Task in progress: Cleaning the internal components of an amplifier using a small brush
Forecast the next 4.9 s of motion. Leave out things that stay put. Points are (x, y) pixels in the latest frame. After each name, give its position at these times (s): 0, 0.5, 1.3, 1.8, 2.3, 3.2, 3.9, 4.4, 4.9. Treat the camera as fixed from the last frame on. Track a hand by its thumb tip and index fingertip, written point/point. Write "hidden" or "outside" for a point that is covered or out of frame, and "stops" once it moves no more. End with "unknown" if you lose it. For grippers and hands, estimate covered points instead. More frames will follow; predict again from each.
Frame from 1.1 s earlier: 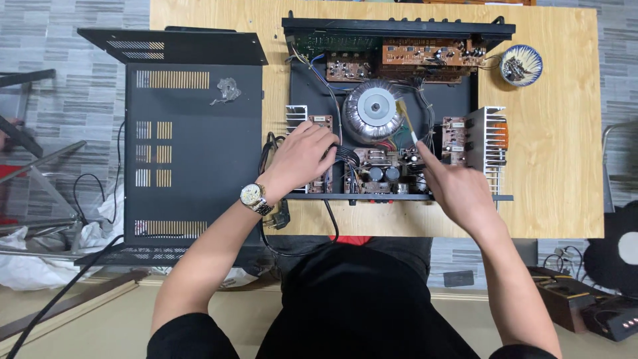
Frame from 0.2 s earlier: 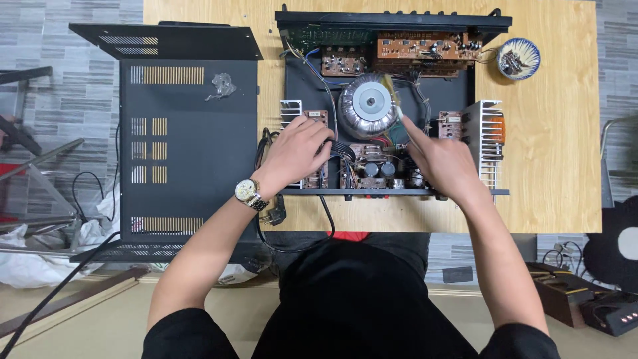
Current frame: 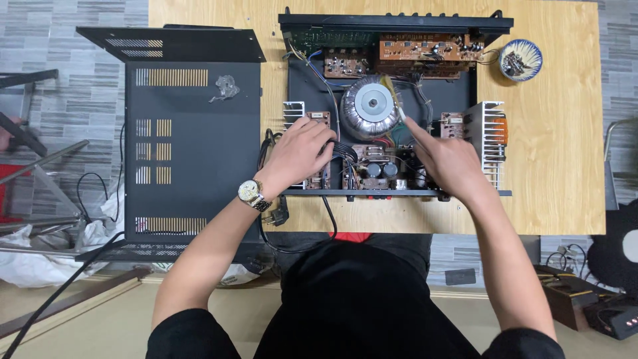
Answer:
small white brush with yellow head: (399, 106) (395, 98) (409, 117) (408, 115) (414, 134) (405, 128) (394, 137) (382, 98) (375, 105)
right hand: (422, 151)/(407, 122) (421, 139)/(406, 111) (430, 158)/(418, 132) (427, 158)/(417, 130) (446, 170)/(428, 144) (437, 130)/(444, 130) (422, 150)/(431, 155) (406, 124)/(414, 130) (400, 134)/(405, 137)

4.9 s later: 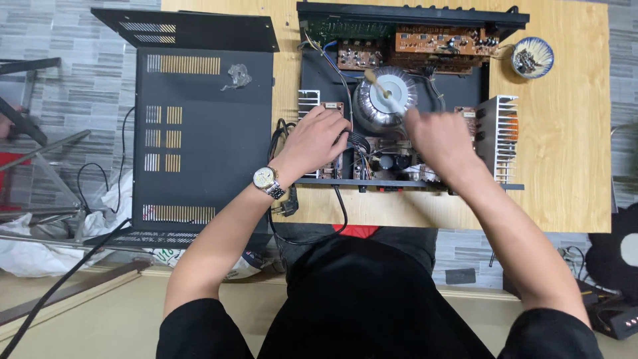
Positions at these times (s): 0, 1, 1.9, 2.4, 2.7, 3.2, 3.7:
small white brush with yellow head: (390, 98) (425, 70) (397, 82) (464, 128) (482, 134) (499, 127) (539, 117)
left hand: (349, 132)/(348, 131) (347, 131)/(347, 127) (349, 131)/(348, 128) (349, 131)/(349, 127) (346, 146)/(346, 132) (334, 213)/(310, 176) (330, 210)/(301, 173)
right hand: (415, 127)/(419, 130) (443, 65)/(465, 80) (413, 89)/(430, 102) (482, 146)/(491, 165) (496, 156)/(492, 178) (489, 143)/(495, 167) (514, 133)/(506, 143)

